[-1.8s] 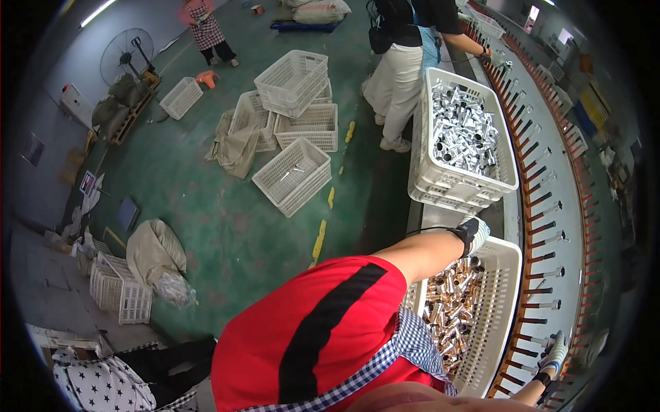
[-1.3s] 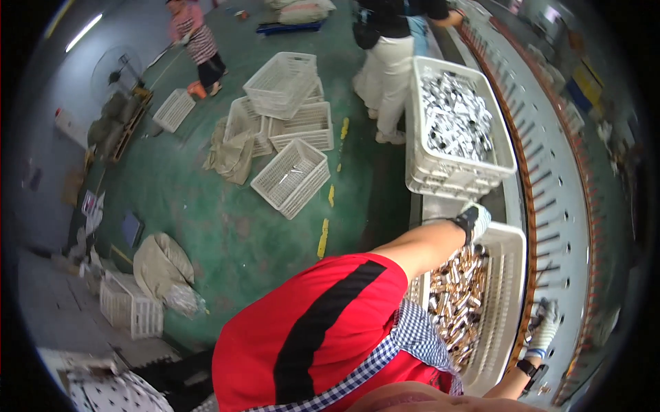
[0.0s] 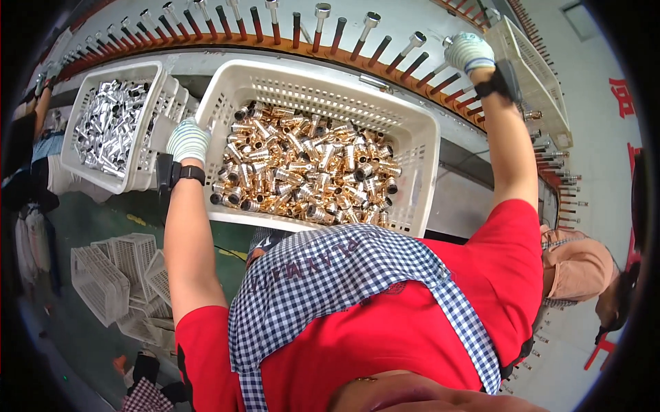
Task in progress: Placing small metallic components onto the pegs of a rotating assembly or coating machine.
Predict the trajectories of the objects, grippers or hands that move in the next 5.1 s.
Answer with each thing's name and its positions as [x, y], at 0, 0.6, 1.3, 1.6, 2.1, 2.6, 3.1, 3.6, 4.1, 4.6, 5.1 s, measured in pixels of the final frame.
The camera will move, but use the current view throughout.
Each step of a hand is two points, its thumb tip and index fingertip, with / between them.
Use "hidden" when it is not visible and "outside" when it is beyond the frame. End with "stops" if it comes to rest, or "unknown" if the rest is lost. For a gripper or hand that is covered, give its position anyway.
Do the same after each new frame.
white plastic basket of gold components: [315, 157] [312, 160] [344, 171] [376, 172] [385, 175] [388, 185] [389, 175] [397, 171] [395, 178] [401, 182] [401, 172]
gold metallic component: hidden hidden hidden hidden hidden hidden outside outside outside [338, 140] hidden
left hand: [210, 126]/[195, 126] [204, 132]/[190, 132] [211, 113]/[205, 119] [273, 121]/[265, 129] [301, 138]/[302, 140] [323, 149]/[323, 144] outside outside outside [333, 146]/[352, 141] [333, 129]/[330, 119]
right hand: [451, 49]/[456, 48] [390, 153]/[396, 107] [417, 206]/[427, 181] [460, 199]/[462, 193] [413, 228]/[419, 215] [369, 231]/[371, 220] [316, 215]/[317, 207] [311, 210]/[310, 201] [309, 210]/[311, 201] [309, 203]/[310, 198] [310, 189]/[311, 192]

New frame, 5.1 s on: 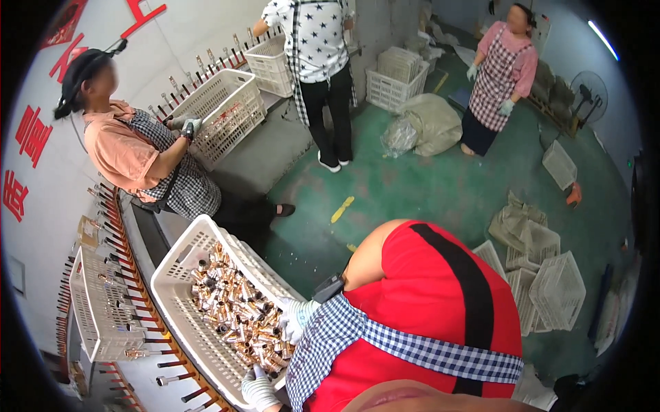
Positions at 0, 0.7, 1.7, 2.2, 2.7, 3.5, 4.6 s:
white plastic basket of gold components: [229, 309] [230, 316] [233, 324] [237, 316] [231, 314] [231, 301] [227, 311]
gold metallic component: hidden hidden outside [226, 351] hidden hidden hidden
left hand: [258, 368]/[258, 373] [264, 370]/[263, 375] outside [208, 373]/[173, 366] outside outside/[146, 408] outside
right hand: [297, 341]/[298, 338] [314, 336]/[300, 334] [301, 327]/[302, 324] [308, 310]/[303, 313] [299, 286]/[293, 298] [297, 266]/[298, 273] [278, 298]/[281, 317]

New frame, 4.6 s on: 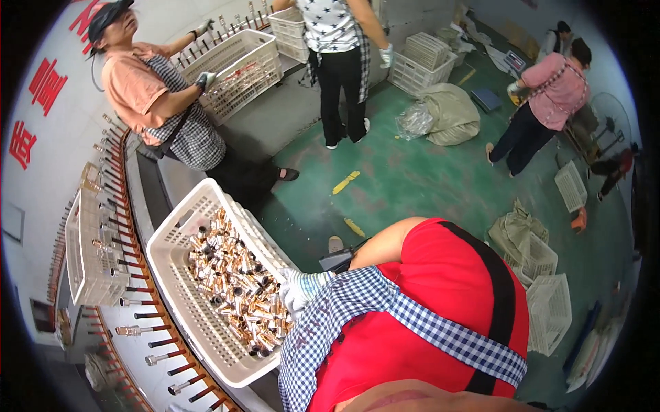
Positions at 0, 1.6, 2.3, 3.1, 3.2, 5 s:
gold metallic component: hidden [174, 405] [142, 363] hidden hidden hidden
left hand: [172, 393]/[169, 392] [175, 401]/[167, 408] [145, 360]/[141, 369] [220, 343]/[202, 340] [220, 342]/[202, 339] [133, 381]/[128, 390]
right hand: [281, 270]/[283, 291] [294, 262]/[298, 264] [280, 258]/[276, 270] [302, 244]/[277, 255] [300, 246]/[280, 258] [294, 264]/[290, 261]

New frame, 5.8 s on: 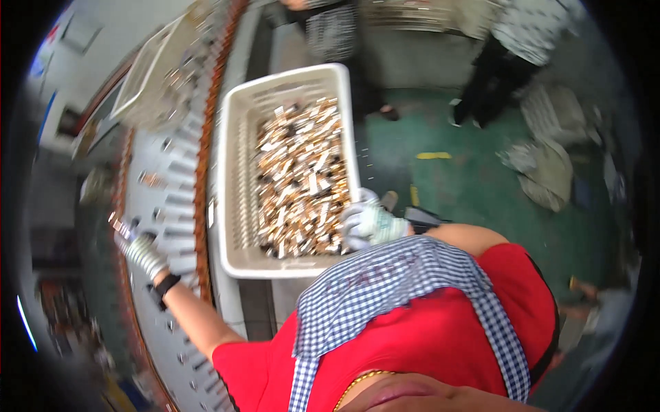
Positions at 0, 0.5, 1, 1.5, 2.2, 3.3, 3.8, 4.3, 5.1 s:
white plastic basket of gold components: [291, 173] [296, 170] [289, 180] [285, 181] [281, 152] [285, 114] [289, 95] [293, 73] [276, 83]
gold metallic component: [121, 227] [134, 214] [251, 229] hidden hidden hidden hidden hidden hidden
gold metallic component: hidden hidden hidden hidden [150, 226] [123, 147] [128, 136] [147, 74] hidden
left hand: [126, 224]/[118, 224] [136, 205]/[139, 201] [252, 231]/[238, 217] [244, 226]/[240, 221] [160, 220]/[142, 228] [132, 140]/[123, 144] [136, 132]/[125, 139] [157, 64]/[159, 75] [228, 64]/[226, 64]
right hand: [380, 191]/[366, 197] [362, 195]/[368, 208] [372, 195]/[372, 202] [350, 232]/[346, 232] [347, 170]/[355, 175] [355, 124]/[357, 127] [354, 113]/[363, 113] [362, 89]/[373, 92] [337, 92]/[348, 85]

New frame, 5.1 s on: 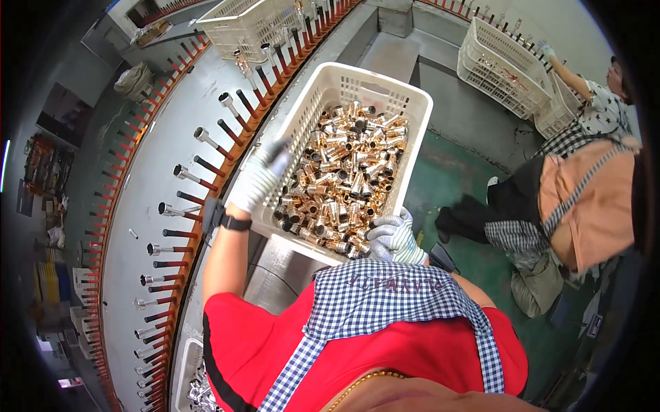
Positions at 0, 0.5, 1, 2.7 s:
white plastic basket of gold components: [340, 165] [338, 160] [329, 177] [322, 198]
gold metallic component: hidden [210, 85] [218, 126] hidden
left hand: [289, 156]/[289, 139] [213, 82]/[208, 84] [223, 121]/[220, 116] [208, 129]/[199, 122]
right hand: [388, 217]/[399, 222] [373, 235]/[371, 230] [362, 249]/[357, 247] [378, 251]/[372, 251]

